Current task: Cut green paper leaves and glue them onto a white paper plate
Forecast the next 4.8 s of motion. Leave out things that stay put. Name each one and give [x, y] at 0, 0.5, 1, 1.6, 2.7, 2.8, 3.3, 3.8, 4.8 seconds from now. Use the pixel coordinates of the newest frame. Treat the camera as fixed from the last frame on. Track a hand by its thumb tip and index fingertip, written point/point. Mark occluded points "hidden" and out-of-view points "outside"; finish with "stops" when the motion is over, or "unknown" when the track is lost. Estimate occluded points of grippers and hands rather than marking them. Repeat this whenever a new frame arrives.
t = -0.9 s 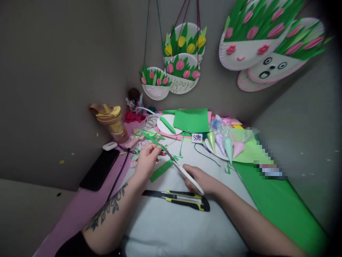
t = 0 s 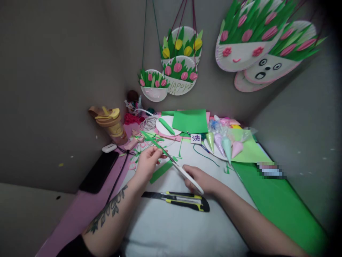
white-handled scissors: [181, 169] [181, 168] [180, 168] [181, 167] [181, 166] [181, 165] [185, 151] [183, 149] [183, 149]
green paper leaf: [157, 144] [159, 145] [159, 146] [159, 146] [159, 147] [159, 147] [160, 149] [182, 159] [190, 162]
left hand: [163, 149]/[163, 154] [166, 152]/[164, 157] [164, 150]/[161, 155] [162, 151]/[160, 154] [163, 151]/[160, 156] [163, 151]/[160, 156] [164, 153]/[160, 156] [181, 165]/[178, 162] [183, 172]/[180, 181]
right hand: [185, 184]/[186, 179] [185, 185]/[186, 179] [185, 184]/[186, 178] [186, 184]/[186, 178] [183, 181]/[186, 177] [183, 180]/[186, 176] [190, 161]/[193, 156] [190, 158]/[188, 156] [190, 158]/[196, 164]

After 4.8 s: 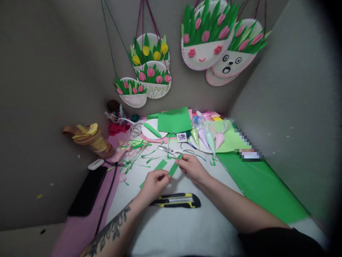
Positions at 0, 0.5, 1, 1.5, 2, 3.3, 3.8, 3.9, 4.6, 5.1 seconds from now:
green paper leaf: [175, 166] [166, 159] [175, 162] [169, 155] [167, 158] [153, 131] stops
black and yellow utility knife: [174, 201] [174, 201] [174, 201] [174, 201] [174, 201] [174, 201] [165, 201] [166, 201] [187, 149] [189, 154]
left hand: [171, 177]/[169, 185] [162, 169]/[162, 176] [164, 174]/[165, 179] [156, 167]/[157, 167] [158, 167]/[157, 172] [137, 155]/[139, 158] [152, 175]/[151, 174] [151, 176]/[153, 176] [154, 182]/[156, 173] [155, 171]/[159, 174]
right hand: [175, 161]/[182, 166] [182, 150]/[184, 152] [169, 165]/[176, 168] [162, 158]/[164, 158] [169, 147]/[175, 151] [158, 132]/[160, 134] [172, 218]/[164, 199] [173, 215]/[166, 202] [189, 159]/[187, 153] [169, 181]/[160, 178]

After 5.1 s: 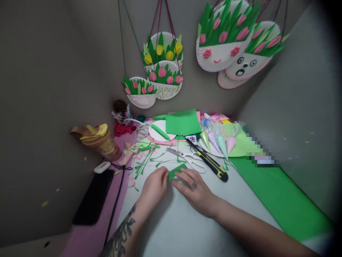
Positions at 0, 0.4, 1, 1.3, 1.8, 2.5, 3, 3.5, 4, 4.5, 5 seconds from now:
rectangular green paper strip: [175, 172] [176, 178] [178, 178] [178, 177] [177, 178] [176, 178] [177, 178] [179, 174] [175, 177] stops
left hand: [167, 175]/[171, 178] [174, 180]/[176, 177] [175, 182]/[177, 182] [172, 181]/[173, 183] [170, 181]/[172, 182] [164, 182]/[167, 183] [163, 182]/[166, 180] [167, 178]/[168, 179] [164, 179]/[165, 181] [170, 180]/[170, 182] [169, 177]/[168, 181]
right hand: [184, 186]/[174, 183] [182, 182]/[179, 182] [186, 178]/[182, 182] [185, 177]/[181, 181] [181, 178]/[180, 181] [186, 177]/[186, 180] [188, 176]/[187, 179] [190, 171]/[189, 174] [184, 175]/[184, 179] [181, 177]/[182, 179] [183, 174]/[183, 176]

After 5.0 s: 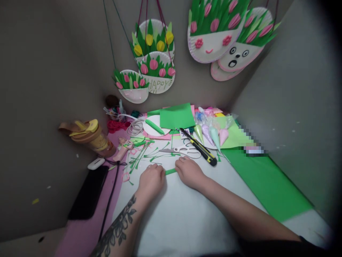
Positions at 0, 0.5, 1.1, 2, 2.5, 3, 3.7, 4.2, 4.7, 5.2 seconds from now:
left hand: [162, 171]/[162, 175] [161, 171]/[161, 174] [168, 174]/[171, 176] [154, 178]/[155, 182] [147, 184]/[151, 185] [152, 174]/[158, 174] [158, 178]/[161, 179] [165, 176]/[165, 178] [163, 172]/[165, 176] [164, 172]/[165, 174]
right hand: [177, 167]/[177, 169] [177, 167]/[177, 165] [177, 167]/[174, 169] [186, 172]/[182, 168] [191, 170]/[185, 168] [188, 166]/[182, 165] [180, 169]/[178, 172] [176, 171]/[176, 174] [179, 167]/[178, 170] [178, 166]/[177, 167]

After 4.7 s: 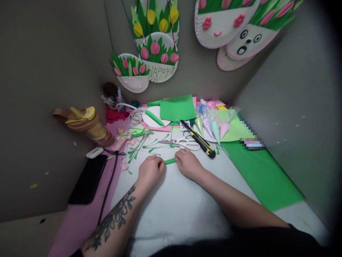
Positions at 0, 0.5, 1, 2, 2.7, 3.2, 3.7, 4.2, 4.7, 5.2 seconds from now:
rectangular green paper strip: [169, 161] [170, 161] [170, 161] [169, 162] [173, 160] [172, 161] [169, 162] [163, 164] [167, 163] [167, 164]
left hand: [162, 163]/[163, 166] [162, 163]/[163, 165] [157, 165]/[158, 168] [157, 169]/[163, 166] [159, 169]/[178, 161] [158, 162]/[174, 152] [159, 165]/[161, 168] [146, 159]/[149, 161] [160, 168]/[160, 169] [159, 169]/[159, 168]
right hand: [177, 158]/[176, 161] [176, 157]/[176, 158] [181, 155]/[180, 155] [183, 156]/[178, 157] [193, 149]/[191, 146] [194, 150]/[191, 149] [179, 162]/[176, 164] [178, 162]/[177, 165] [176, 162]/[175, 164] [175, 162]/[174, 161]

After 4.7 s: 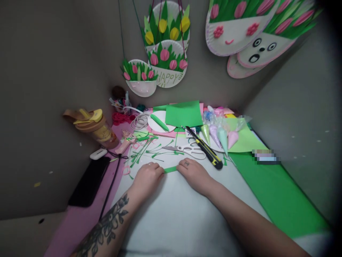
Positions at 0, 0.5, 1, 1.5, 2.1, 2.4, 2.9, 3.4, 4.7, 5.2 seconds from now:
left hand: [163, 175]/[162, 176] [162, 176]/[162, 174] [161, 173]/[161, 175] [160, 174]/[161, 174] [160, 170]/[161, 174] [160, 169]/[161, 174] [159, 170]/[161, 173] [168, 173]/[169, 173] [162, 172]/[164, 174] [161, 168]/[160, 172]
right hand: [180, 169]/[179, 172] [178, 170]/[177, 169] [179, 168]/[180, 171] [179, 168]/[179, 170] [178, 166]/[178, 168] [179, 164]/[178, 166] [177, 164]/[177, 163] [178, 164]/[180, 163] [178, 169]/[177, 171] [177, 165]/[177, 167]

